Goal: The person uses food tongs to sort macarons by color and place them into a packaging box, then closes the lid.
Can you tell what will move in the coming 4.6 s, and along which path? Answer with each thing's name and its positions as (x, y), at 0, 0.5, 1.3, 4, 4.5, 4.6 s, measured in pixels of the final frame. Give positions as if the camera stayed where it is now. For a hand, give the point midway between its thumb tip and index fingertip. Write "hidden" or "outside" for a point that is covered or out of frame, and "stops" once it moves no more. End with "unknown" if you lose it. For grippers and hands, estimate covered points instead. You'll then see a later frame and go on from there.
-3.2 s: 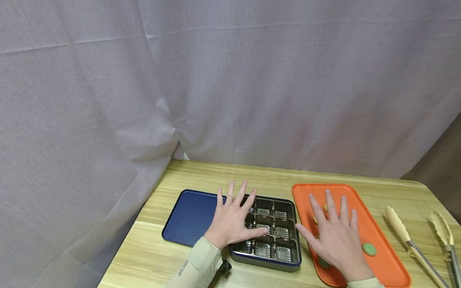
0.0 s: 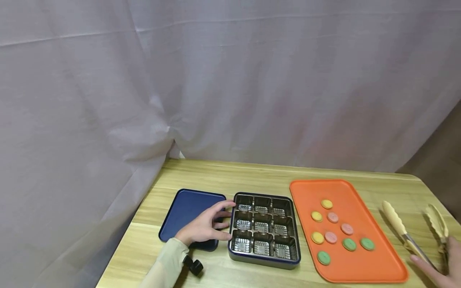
metal food tongs with cream tips: (418, 250) (418, 249) (419, 253) hidden (368, 242) (360, 239)
green macaron: (367, 244) (367, 244) (367, 244) hidden (321, 215) (313, 213)
right hand: (423, 241) (430, 242) (436, 247) unknown

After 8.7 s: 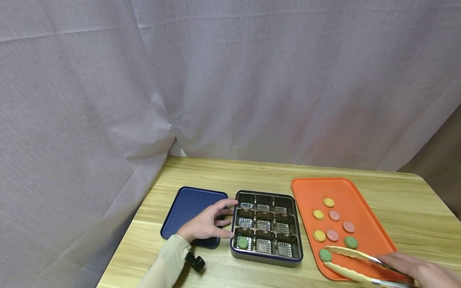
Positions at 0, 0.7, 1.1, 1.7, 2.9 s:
metal food tongs with cream tips: (379, 282) (378, 281) (379, 282) (378, 274) (336, 238)
green macaron: (326, 255) (325, 255) (325, 256) (325, 249) (290, 221)
right hand: (382, 269) (383, 272) (384, 272) (385, 262) (344, 231)

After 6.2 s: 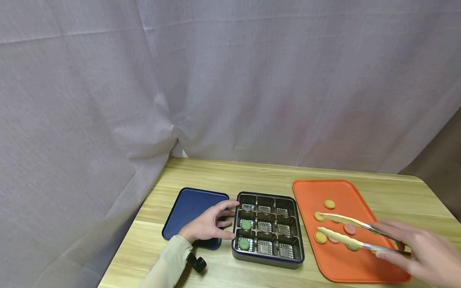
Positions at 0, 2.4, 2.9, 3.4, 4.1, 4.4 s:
metal food tongs with cream tips: (370, 246) hidden hidden (398, 273) (375, 250) hidden
green macaron: (352, 246) hidden hidden (348, 243) (328, 224) hidden

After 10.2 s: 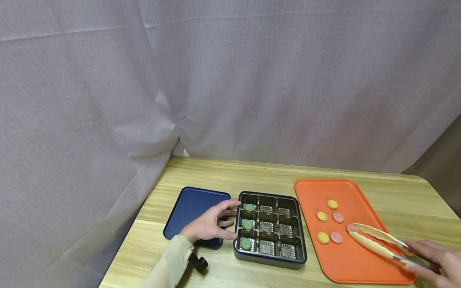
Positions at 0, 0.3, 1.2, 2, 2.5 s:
metal food tongs with cream tips: (399, 258) (399, 259) (394, 252) (368, 248) hidden
pink macaron: (352, 229) (352, 229) (347, 222) (320, 220) hidden
right hand: (409, 251) (409, 251) (404, 245) (375, 240) unknown

